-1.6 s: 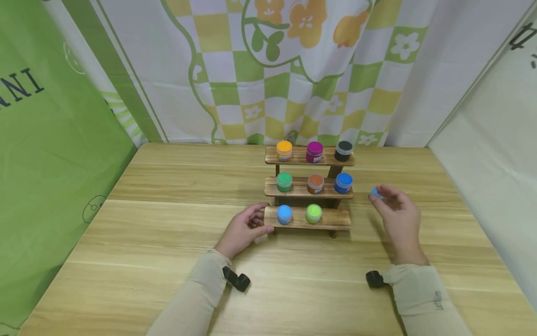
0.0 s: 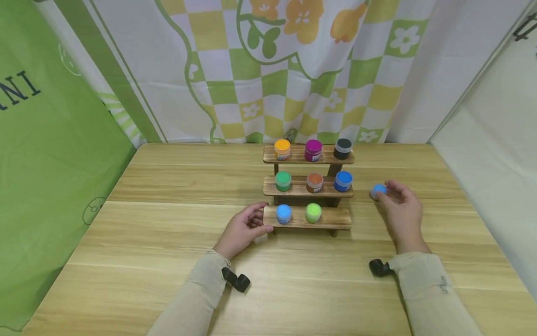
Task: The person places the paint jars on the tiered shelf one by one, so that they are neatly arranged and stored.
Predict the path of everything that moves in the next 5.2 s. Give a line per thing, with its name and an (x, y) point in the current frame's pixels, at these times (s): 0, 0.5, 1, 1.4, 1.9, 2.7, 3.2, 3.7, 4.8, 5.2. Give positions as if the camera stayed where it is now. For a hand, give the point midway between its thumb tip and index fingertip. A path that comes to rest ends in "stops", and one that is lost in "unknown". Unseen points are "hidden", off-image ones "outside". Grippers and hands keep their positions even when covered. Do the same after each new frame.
light blue paint jar: (378, 191) (378, 192) (378, 192) (380, 195) (379, 200) (373, 208) (362, 210) (354, 213) (342, 214) (342, 214)
right hand: (383, 185) (381, 186) (382, 187) (383, 190) (383, 197) (376, 206) (366, 209) (357, 211) (346, 214) (346, 214)

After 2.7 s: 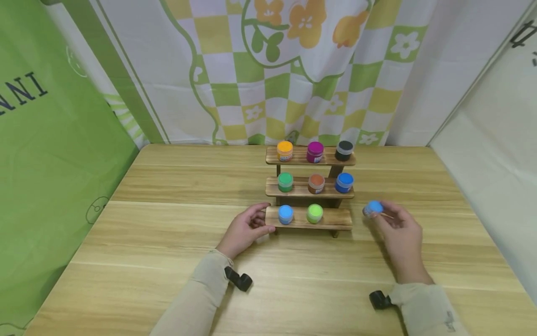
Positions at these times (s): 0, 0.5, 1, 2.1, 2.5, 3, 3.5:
light blue paint jar: (373, 209) (363, 211) (355, 214) (343, 215) stops
right hand: (376, 207) (366, 210) (358, 212) (347, 215) stops

